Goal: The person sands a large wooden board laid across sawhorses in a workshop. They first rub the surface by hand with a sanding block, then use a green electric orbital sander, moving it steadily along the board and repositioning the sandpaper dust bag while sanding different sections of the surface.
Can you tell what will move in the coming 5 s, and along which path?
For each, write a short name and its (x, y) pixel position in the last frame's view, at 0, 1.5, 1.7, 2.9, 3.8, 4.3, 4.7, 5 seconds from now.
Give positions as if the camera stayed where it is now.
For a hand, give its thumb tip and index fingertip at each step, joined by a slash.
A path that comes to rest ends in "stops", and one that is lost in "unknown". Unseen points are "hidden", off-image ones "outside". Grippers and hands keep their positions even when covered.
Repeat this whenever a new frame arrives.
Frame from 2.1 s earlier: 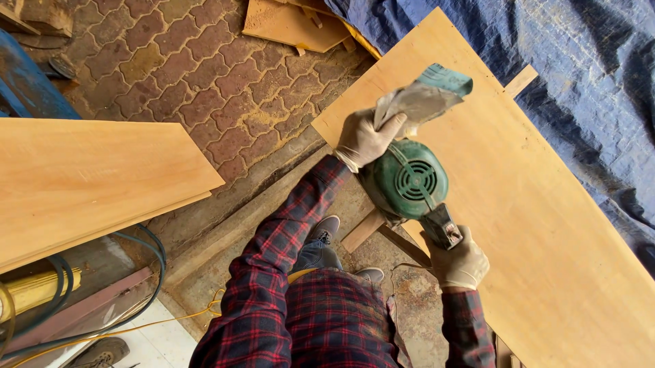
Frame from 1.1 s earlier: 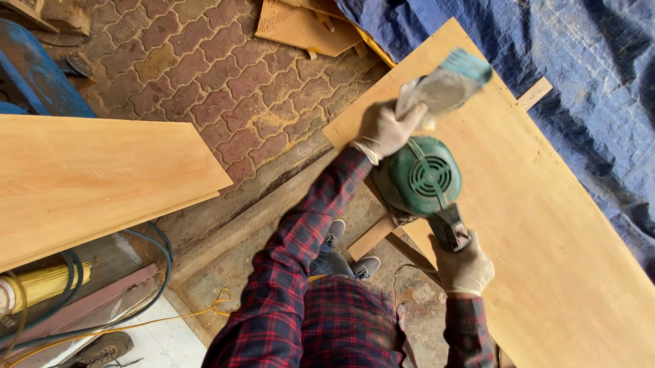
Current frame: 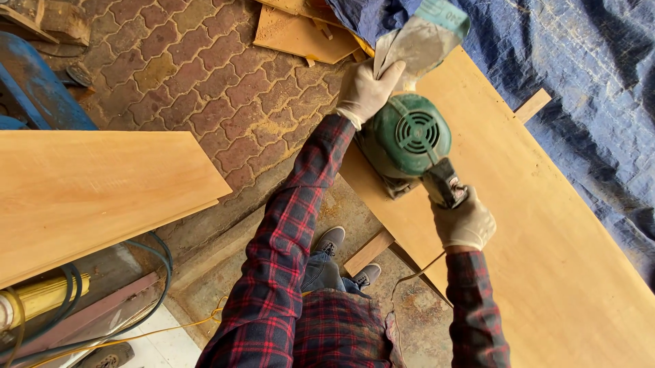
green electric sander: (411, 137) (480, 222) (512, 270) (426, 220) (515, 327) (505, 305) (442, 236) (440, 222)
folded sandpaper sheets: (424, 41) (503, 141) (550, 205) (462, 143) (573, 269) (549, 250) (456, 153) (447, 134)
left hand: (399, 64)/(398, 80) (481, 159)/(468, 164) (522, 215)/(513, 218) (441, 156)/(444, 147) (538, 274)/(533, 271) (512, 253)/(513, 247) (441, 171)/(438, 161) (436, 153)/(431, 144)
right hand: (434, 196)/(456, 197) (491, 270)/(514, 269) (512, 311)/(536, 314) (442, 277)/(451, 288) (512, 362)/outside (512, 338)/(528, 346) (471, 289)/(481, 293) (477, 286)/(481, 290)

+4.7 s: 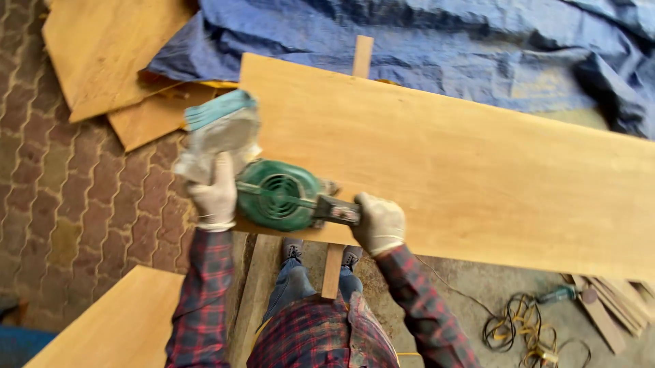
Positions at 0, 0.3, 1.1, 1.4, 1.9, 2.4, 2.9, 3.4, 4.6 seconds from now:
green electric sander: (280, 196) (272, 187) (438, 187) (484, 186) (500, 177) (402, 141) (253, 89) (140, 96) (349, 104)
folded sandpaper sheets: (220, 133) (206, 124) (420, 123) (489, 122) (508, 107) (387, 66) (197, 1) (71, 6) (300, 26)
left hand: (223, 156)/(216, 150) (212, 144)/(207, 139) (407, 143)/(406, 140) (469, 141)/(463, 140) (487, 123)/(484, 117) (369, 89)/(368, 82) (189, 30)/(200, 43) (76, 58)/(72, 36) (299, 49)/(296, 53)
right hand: (349, 208)/(357, 204) (353, 200)/(357, 201) (477, 213)/(492, 208) (507, 215)/(528, 212) unknown

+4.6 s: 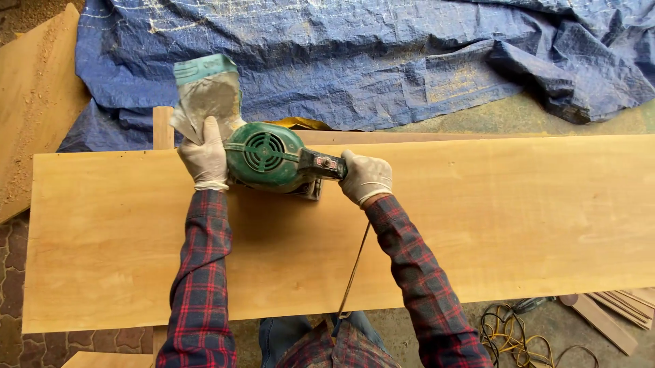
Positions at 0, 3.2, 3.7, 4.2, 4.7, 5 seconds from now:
green electric sander: (268, 158) (364, 161) (263, 153) (134, 179) (17, 209) outside
folded sandpaper sheets: (208, 97) (318, 118) (188, 111) (37, 138) outside outside
left hand: (209, 118)/(210, 120) (308, 138)/(307, 139) (184, 135)/(192, 132) (42, 165)/(63, 167) outside outside
right hand: (341, 167)/(349, 166) (420, 154)/(436, 138) (321, 170)/(340, 150) (205, 195)/(220, 166) (100, 224)/(113, 195) (71, 237)/(82, 206)

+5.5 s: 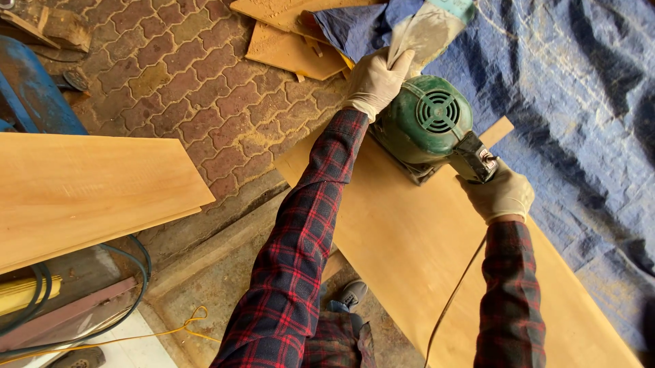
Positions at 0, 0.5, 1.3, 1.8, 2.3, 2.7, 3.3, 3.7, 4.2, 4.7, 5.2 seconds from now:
green electric sander: (430, 120) (479, 178) (510, 231) (447, 177) (405, 127) (411, 129) (492, 207) (536, 271) (536, 285) (452, 215) (385, 154)
folded sandpaper sheets: (430, 31) (491, 94) (538, 158) (465, 92) (407, 36) (410, 40) (517, 125) (574, 201) (573, 223) (472, 136) (386, 64)
left hand: (411, 52)/(404, 65) (466, 115)/(454, 121) (509, 174)/(498, 180) (439, 111)/(432, 116) (387, 56)/(382, 63) (392, 58)/(387, 65) (490, 144)/(477, 144) (542, 215)/(528, 215) (542, 235)/(531, 237) (447, 153)/(438, 158) (364, 89)/(365, 101)
right hand: (456, 179)/(480, 165) (499, 232)/(524, 222) (519, 282)/(551, 287) (462, 233)/(492, 234) (434, 182)/(461, 182) (441, 183)/(467, 182) (504, 264)/(532, 265) (541, 321)/(572, 328) (540, 332)/(571, 339) (463, 270)/(494, 272) (418, 206)/(438, 206)

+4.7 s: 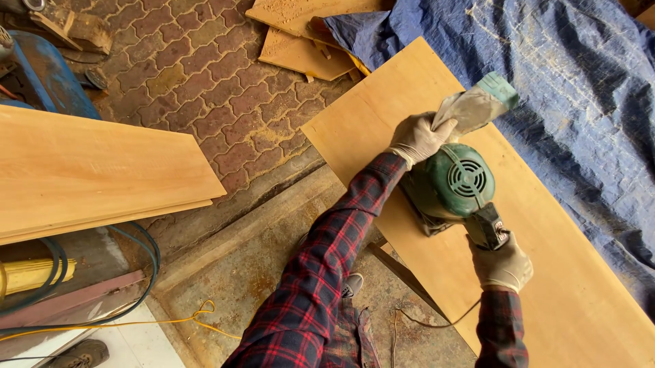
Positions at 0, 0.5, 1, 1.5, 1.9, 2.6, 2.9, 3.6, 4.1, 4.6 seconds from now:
green electric sander: (457, 183) (397, 126) (380, 115) (455, 196) (482, 238) (386, 155) (365, 142) (462, 240) (458, 247) (381, 173)
folded sandpaper sheets: (477, 105) (400, 41) (375, 30) (458, 114) (490, 163) (386, 71) (360, 57) (473, 164) (471, 172) (386, 89)
left hand: (454, 121)/(445, 129) (381, 63)/(380, 77) (359, 54)/(354, 76) (437, 135)/(432, 144) (461, 179)/(459, 181) (366, 95)/(361, 112) (345, 78)/(342, 96) (449, 181)/(444, 188) (445, 188)/(438, 194) (365, 112)/(364, 122)
right hand: (466, 237)/(495, 239) (426, 174)/(445, 174) (413, 164)/(433, 162) (476, 242)/(505, 250) (498, 276)/(528, 292) (407, 208)/(435, 198) (389, 200)/(415, 188) (476, 291)/(505, 297) (470, 293)/(496, 294) (402, 226)/(428, 219)

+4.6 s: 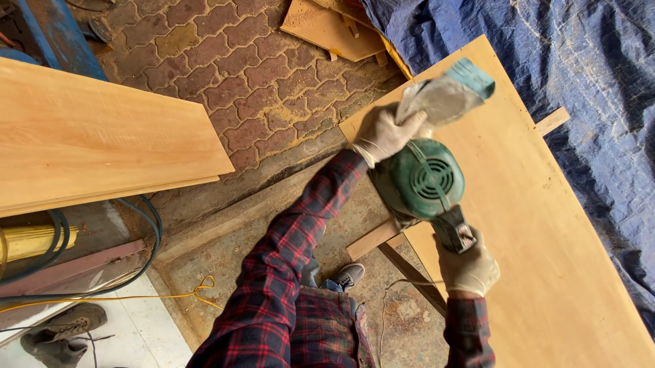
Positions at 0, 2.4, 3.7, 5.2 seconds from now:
green electric sander: (424, 181) (501, 341) (517, 278) outside
folded sandpaper sheets: (448, 95) (553, 300) (610, 238) outside
left hand: (421, 116)/(416, 126) (514, 299)/(512, 294) (587, 240)/(574, 238) outside
right hand: (436, 236)/(463, 232) outside (470, 333)/(481, 343) outside

